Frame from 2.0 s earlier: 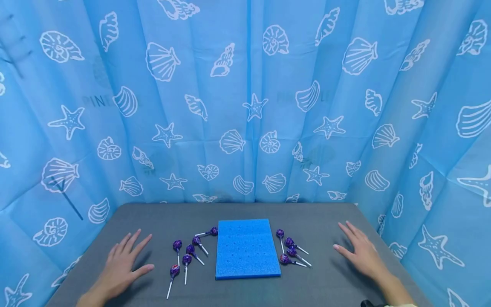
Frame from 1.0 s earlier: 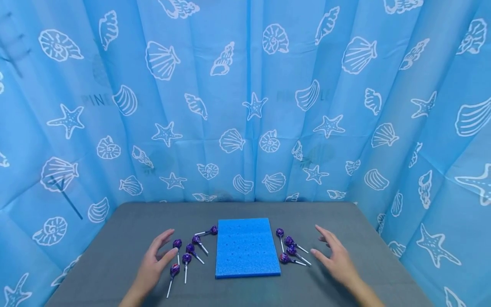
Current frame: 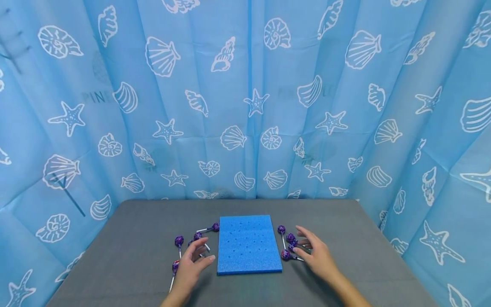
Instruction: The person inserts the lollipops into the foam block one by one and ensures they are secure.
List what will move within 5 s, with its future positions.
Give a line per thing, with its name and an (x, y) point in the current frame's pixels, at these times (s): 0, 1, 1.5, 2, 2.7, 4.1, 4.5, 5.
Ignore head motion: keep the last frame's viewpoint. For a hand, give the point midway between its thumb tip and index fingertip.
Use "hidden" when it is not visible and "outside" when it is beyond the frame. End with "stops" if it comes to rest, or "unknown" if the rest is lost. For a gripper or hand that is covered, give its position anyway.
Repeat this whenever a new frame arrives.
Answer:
purple lollipop: (287, 256) (287, 256) (286, 254) (285, 253) (282, 234) (271, 204) (267, 206) (265, 210)
left hand: (215, 246) (227, 254) (228, 257) stops
right hand: (299, 239) (287, 250) (287, 253) (288, 254) (285, 234) (274, 202) (271, 204) (269, 208)

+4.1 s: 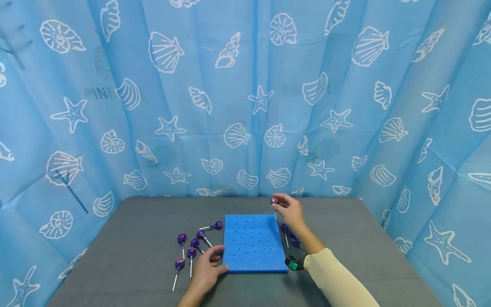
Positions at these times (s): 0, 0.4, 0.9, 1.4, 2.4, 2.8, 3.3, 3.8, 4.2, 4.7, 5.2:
purple lollipop: (275, 203) (271, 205) (268, 208) (267, 211) stops
right hand: (278, 200) (274, 203) (272, 206) (271, 208) (271, 210) (274, 210) (284, 214) (290, 221) (294, 227) stops

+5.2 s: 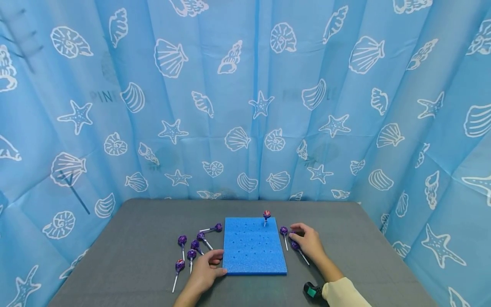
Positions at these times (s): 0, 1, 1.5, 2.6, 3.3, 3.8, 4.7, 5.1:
purple lollipop: (293, 233) (290, 209) (287, 197) (266, 199) (260, 206) (259, 211) stops
right hand: (296, 231) (290, 208) (284, 195) (268, 195) (263, 204) (261, 207) stops

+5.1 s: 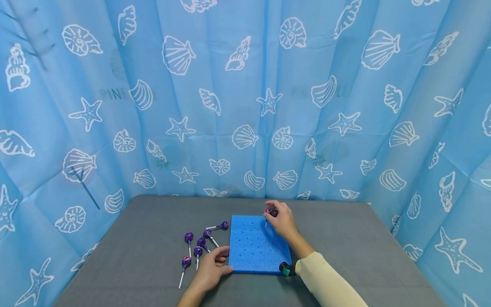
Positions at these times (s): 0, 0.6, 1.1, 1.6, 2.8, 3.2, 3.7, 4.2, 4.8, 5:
purple lollipop: (291, 233) (291, 233) (291, 233) (291, 233) (291, 233) (291, 233) (290, 232) (291, 229) (290, 222) (289, 222)
right hand: (270, 210) (269, 209) (269, 209) (275, 204) (293, 217) (295, 222) (295, 224) (295, 221) (294, 215) (293, 216)

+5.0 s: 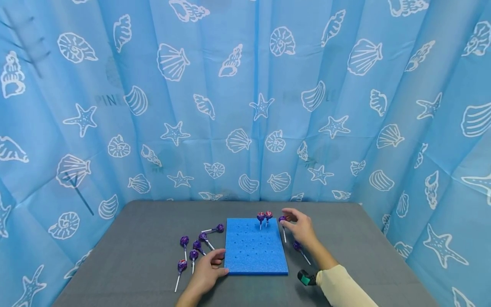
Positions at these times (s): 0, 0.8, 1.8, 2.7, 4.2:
purple lollipop: (282, 222) (277, 229) (273, 235) (274, 241) (274, 242)
right hand: (287, 217) (280, 226) (276, 232) (278, 237) (296, 244)

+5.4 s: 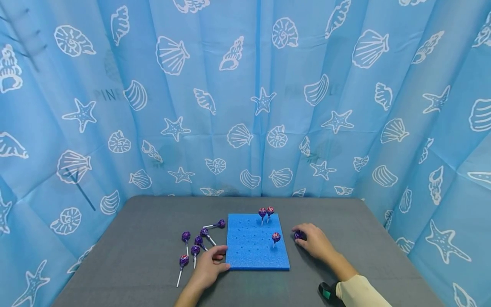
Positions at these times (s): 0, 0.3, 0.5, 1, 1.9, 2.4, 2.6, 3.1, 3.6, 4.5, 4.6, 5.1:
purple lollipop: (297, 235) (295, 231) (292, 227) (285, 220) (275, 219) (272, 218) (273, 219) (271, 220) (269, 222) stops
right hand: (299, 236) (296, 231) (294, 227) (287, 219) (280, 217) (278, 217) (277, 217) (275, 218) (272, 219) (276, 220) (278, 221) (286, 225)

